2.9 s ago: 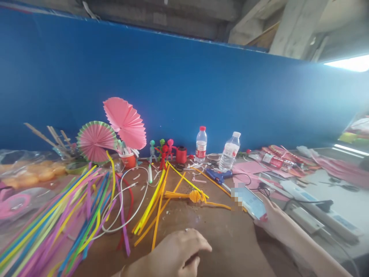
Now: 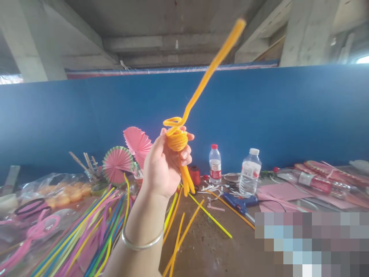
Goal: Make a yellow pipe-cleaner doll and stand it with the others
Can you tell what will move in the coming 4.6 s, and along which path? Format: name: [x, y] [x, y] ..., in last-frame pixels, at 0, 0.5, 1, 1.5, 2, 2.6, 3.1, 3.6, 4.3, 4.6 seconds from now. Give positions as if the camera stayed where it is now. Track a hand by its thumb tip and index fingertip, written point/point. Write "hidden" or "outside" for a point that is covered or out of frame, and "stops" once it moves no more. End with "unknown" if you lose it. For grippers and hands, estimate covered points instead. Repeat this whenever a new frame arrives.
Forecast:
yellow-orange pipe-cleaner doll: [176, 139] [183, 164] [186, 170] [188, 180] [190, 184] [173, 174] [166, 166] [160, 171] [183, 177] [185, 183]
left hand: [167, 129]/[185, 129] [179, 158]/[190, 157] [187, 175]/[191, 169] [182, 176]/[192, 181] [187, 179]/[197, 185] [169, 169]/[178, 171] [160, 164]/[166, 161] [156, 178]/[161, 163] [184, 175]/[189, 174] [183, 175]/[190, 181]

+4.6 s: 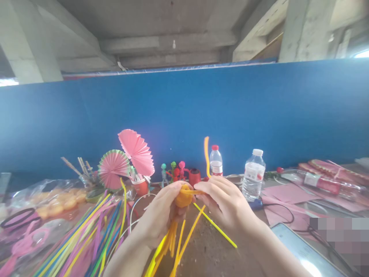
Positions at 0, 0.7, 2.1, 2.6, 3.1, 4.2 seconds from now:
yellow-orange pipe-cleaner doll: [184, 195] [182, 190] [171, 184] stops
blue hot glue gun: [255, 204] [255, 204] [255, 204] [255, 204] [233, 209] [230, 175]
left hand: [181, 183]/[190, 190] [179, 185]/[186, 180] [178, 186]/[178, 175] [164, 178]/[171, 172] [165, 176]/[168, 171] [166, 178]/[166, 173]
right hand: [203, 194]/[197, 192] [201, 189]/[206, 205] [257, 163]/[250, 160] unknown

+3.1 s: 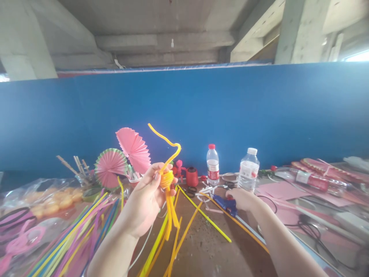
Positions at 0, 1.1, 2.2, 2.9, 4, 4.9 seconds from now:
yellow-orange pipe-cleaner doll: [167, 178] [166, 180] [169, 185] [182, 224] [177, 204] [172, 201]
blue hot glue gun: [226, 204] [221, 169] [213, 183] [220, 172] [208, 181] [206, 181]
small white paper strip: hidden [203, 162] [202, 178] [200, 166] [190, 186] [187, 187]
left hand: [162, 173]/[165, 168] [163, 175]/[164, 171] [168, 177]/[171, 179] [187, 223]/[199, 223] [181, 195]/[186, 176] [177, 190]/[183, 177]
right hand: [239, 205]/[228, 199] [224, 173]/[220, 175] [222, 192]/[217, 188] [219, 180]/[223, 183] [212, 190]/[209, 187] [213, 191]/[210, 185]

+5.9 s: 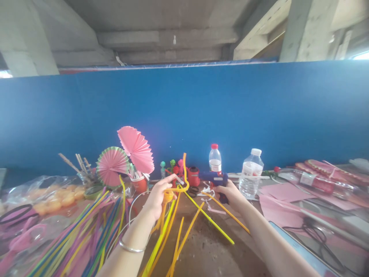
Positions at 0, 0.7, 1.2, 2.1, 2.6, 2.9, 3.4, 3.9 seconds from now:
yellow-orange pipe-cleaner doll: [168, 195] [175, 202] [170, 192] [183, 179] [186, 180] stops
blue hot glue gun: [221, 182] [220, 171] [225, 167] [222, 180] [218, 179] stops
small white paper strip: [180, 181] [181, 192] [181, 201] stops
left hand: [173, 185]/[176, 175] [180, 194]/[184, 189] [170, 174]/[176, 179] [185, 182]/[181, 173] stops
right hand: [213, 189]/[215, 188] [224, 188]/[220, 179] [227, 180]/[226, 173] [214, 191]/[214, 190] [213, 186]/[215, 190] unknown

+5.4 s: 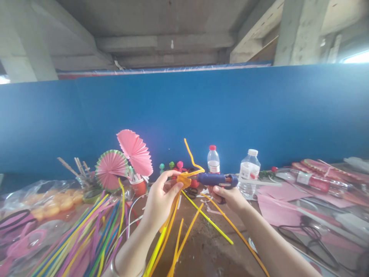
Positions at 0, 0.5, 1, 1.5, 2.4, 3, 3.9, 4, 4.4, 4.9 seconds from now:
blue hot glue gun: [217, 180] [218, 179] [217, 178] [217, 177] [218, 177] [217, 177] [220, 196] [221, 199] [227, 200] [227, 200]
right hand: [213, 187]/[215, 194] [213, 186]/[216, 194] [214, 185]/[214, 192] [213, 184]/[216, 191] [213, 183]/[217, 190] [212, 183]/[213, 188] [231, 200]/[223, 194] [230, 203]/[224, 198] [221, 174]/[213, 170] [217, 182]/[218, 195]

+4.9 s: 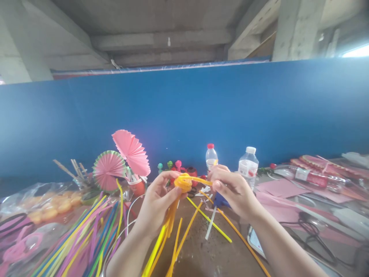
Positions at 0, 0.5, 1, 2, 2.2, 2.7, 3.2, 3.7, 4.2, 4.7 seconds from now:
yellow-orange pipe-cleaner doll: [183, 183] [182, 185] [185, 186] [188, 186] [188, 187] [188, 190] [191, 195] [194, 205] stops
left hand: [182, 186]/[178, 177] [181, 189]/[176, 180] [178, 190]/[179, 178] [186, 196]/[184, 185] [183, 195]/[182, 186] [180, 197]/[178, 186] [182, 199]/[183, 189] [188, 211]/[192, 203] [187, 208]/[191, 200] [184, 213]/[187, 207]
right hand: [213, 182]/[214, 195] [209, 187]/[212, 196] [209, 194]/[211, 201] [211, 197]/[215, 206] [212, 201]/[215, 213] [209, 195]/[210, 200] [208, 187]/[210, 191] [206, 190]/[209, 198] [213, 190]/[204, 189] [217, 196]/[214, 196]

